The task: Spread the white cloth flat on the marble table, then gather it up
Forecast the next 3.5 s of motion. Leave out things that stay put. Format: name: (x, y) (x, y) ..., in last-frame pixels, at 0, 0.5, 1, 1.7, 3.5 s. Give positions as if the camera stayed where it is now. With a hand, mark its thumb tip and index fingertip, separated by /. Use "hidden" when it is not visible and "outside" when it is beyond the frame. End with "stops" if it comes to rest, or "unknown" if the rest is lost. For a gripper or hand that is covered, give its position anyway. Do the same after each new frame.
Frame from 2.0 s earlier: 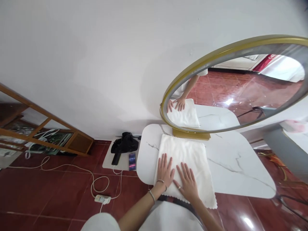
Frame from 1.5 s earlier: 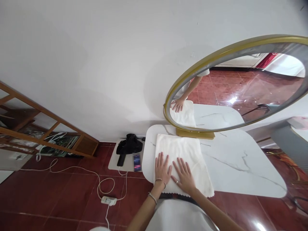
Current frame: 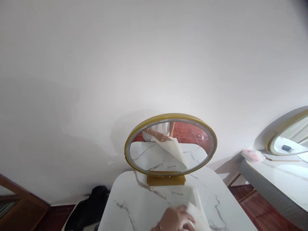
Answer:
white cloth: (193, 217) (173, 151) (173, 143) (178, 142) (166, 145)
left hand: (183, 228)/(193, 224) (151, 128)/(154, 117) (167, 123)/(172, 115) (163, 120)/(170, 114) (149, 145)/(150, 137)

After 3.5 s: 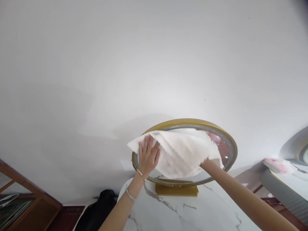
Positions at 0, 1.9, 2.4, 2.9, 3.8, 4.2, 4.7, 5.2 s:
white cloth: (177, 153) (182, 184) (209, 147) (205, 189) (215, 213) outside outside outside
left hand: (158, 152)/(159, 144) (171, 191)/(171, 185) (192, 156)/(194, 151) (193, 200)/(195, 186) (182, 213)/(180, 213) (173, 226)/outside outside outside

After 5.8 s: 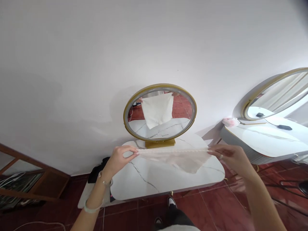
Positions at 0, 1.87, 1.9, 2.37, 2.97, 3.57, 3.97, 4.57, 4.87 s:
white cloth: (178, 158) (189, 155) (188, 154) (193, 157) (190, 147) (194, 158) (192, 147) (199, 162) (197, 162)
left hand: (139, 154)/(138, 155) (179, 138)/(176, 135) (179, 138)/(176, 135) (188, 164)/(187, 154) (186, 149)/(184, 142) (189, 166)/(189, 156) (189, 150)/(187, 143) (190, 163)/(188, 154) (184, 154)/(180, 145)
right hand: (209, 152)/(209, 151) (183, 137)/(183, 134) (183, 137)/(183, 133) (199, 164)/(197, 154) (187, 137)/(187, 133) (201, 159)/(200, 150) (198, 145)/(198, 139) (205, 165)/(205, 155) (201, 160)/(203, 151)

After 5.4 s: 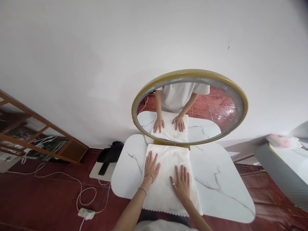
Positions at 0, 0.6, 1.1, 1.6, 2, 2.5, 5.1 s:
white cloth: (169, 178) (153, 174) (178, 179) (154, 174) (140, 171) (143, 154) (138, 156)
left hand: (159, 163)/(157, 153) (146, 160)/(146, 151) (177, 181)/(175, 168) (150, 179)/(150, 166) (135, 161)/(136, 153) (140, 139)/(141, 134) (137, 167)/(138, 154)
right hand: (172, 176)/(177, 166) (155, 157)/(158, 148) (179, 162)/(183, 154) (154, 162)/(160, 153) (140, 160)/(145, 150) (144, 140)/(149, 135) (136, 164)/(139, 154)

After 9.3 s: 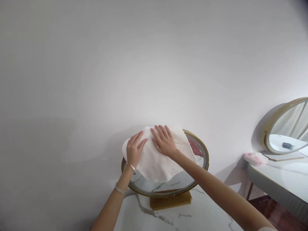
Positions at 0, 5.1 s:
white cloth: (159, 153) (203, 173)
left hand: (147, 141)/(145, 132) (193, 178)/(192, 165)
right hand: (155, 141)/(151, 131) (206, 187)/(205, 181)

